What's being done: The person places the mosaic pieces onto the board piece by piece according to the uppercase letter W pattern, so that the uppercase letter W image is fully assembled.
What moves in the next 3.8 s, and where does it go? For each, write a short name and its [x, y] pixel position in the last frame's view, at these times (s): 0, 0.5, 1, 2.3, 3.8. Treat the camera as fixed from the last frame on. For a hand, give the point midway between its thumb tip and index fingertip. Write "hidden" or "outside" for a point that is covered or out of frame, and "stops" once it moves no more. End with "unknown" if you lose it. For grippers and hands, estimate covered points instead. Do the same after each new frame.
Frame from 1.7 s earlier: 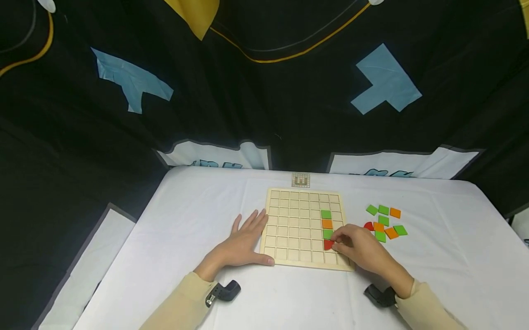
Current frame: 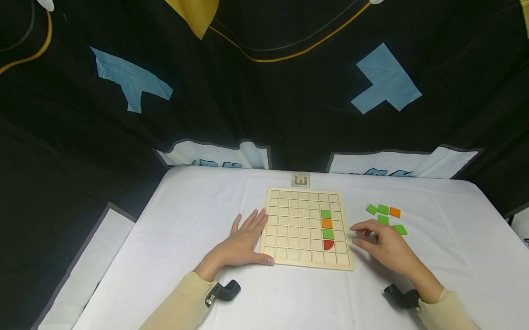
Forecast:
green square tile: [401, 229] [401, 229] [401, 229] [400, 231] [389, 226]
right hand: [344, 235] [374, 230] [388, 226] [393, 232] [382, 227]

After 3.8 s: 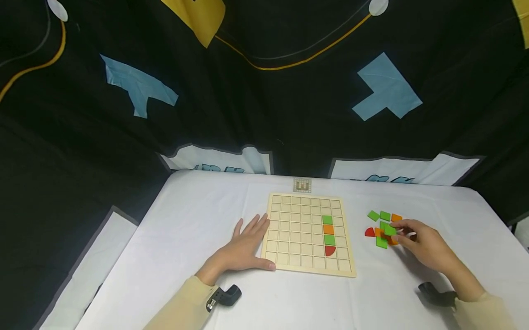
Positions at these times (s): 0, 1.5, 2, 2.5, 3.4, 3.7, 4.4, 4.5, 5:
green square tile: [390, 231] [338, 239] [329, 244] [322, 249] stops
right hand: [384, 233] [333, 238] [324, 243] [316, 248] [313, 249] [313, 250] [324, 244] [329, 242] [349, 237]

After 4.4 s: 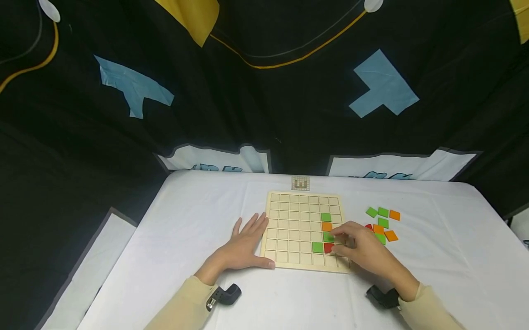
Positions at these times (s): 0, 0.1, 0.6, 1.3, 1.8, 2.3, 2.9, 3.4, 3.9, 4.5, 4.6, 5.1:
orange square tile: [391, 236] [391, 236] [391, 236] [391, 236] [391, 236] [391, 236] [391, 237] [391, 238] [392, 235] [389, 228] [385, 228] [371, 231]
right hand: [323, 241] [328, 239] [347, 234] [374, 229] [383, 233] [384, 235] [385, 238] [385, 238] [386, 235] [383, 229] [380, 229] [365, 231]

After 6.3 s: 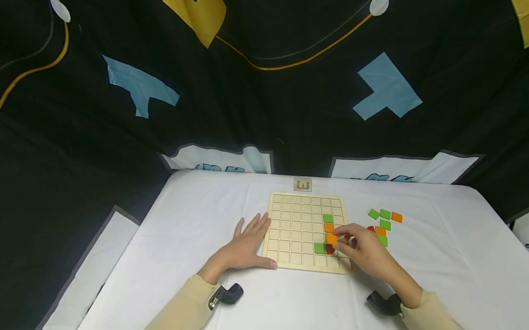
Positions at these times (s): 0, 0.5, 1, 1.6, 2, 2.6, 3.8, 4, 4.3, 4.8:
orange square tile: [331, 238] [319, 243] [313, 244] [310, 246] stops
right hand: [327, 240] [314, 245] [306, 245] [303, 247] [302, 246] [301, 247] [345, 231] [356, 230] [366, 231] [373, 237]

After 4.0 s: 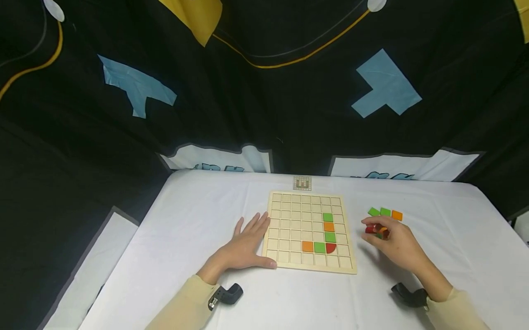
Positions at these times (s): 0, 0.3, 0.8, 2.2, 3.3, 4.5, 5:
green square tile: [382, 240] [382, 240] [382, 240] [381, 240] [373, 234] [331, 234] [320, 235]
right hand: [355, 229] [366, 230] [373, 236] [377, 242] [367, 235] [328, 234] [315, 235]

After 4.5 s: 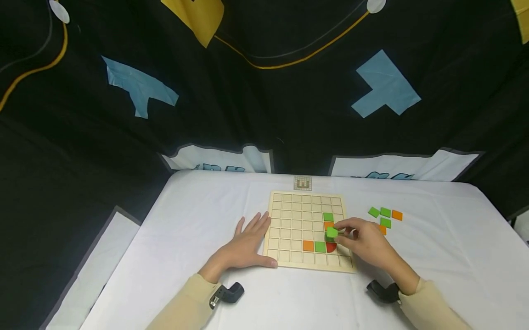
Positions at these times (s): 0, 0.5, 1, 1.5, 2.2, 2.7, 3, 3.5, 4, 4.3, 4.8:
green square tile: [331, 234] [320, 234] [314, 235] [310, 235] stops
right hand: [328, 234] [316, 235] [308, 235] [304, 235] [302, 233] [302, 233] [303, 233] [322, 227] [345, 224] [359, 222] [381, 214]

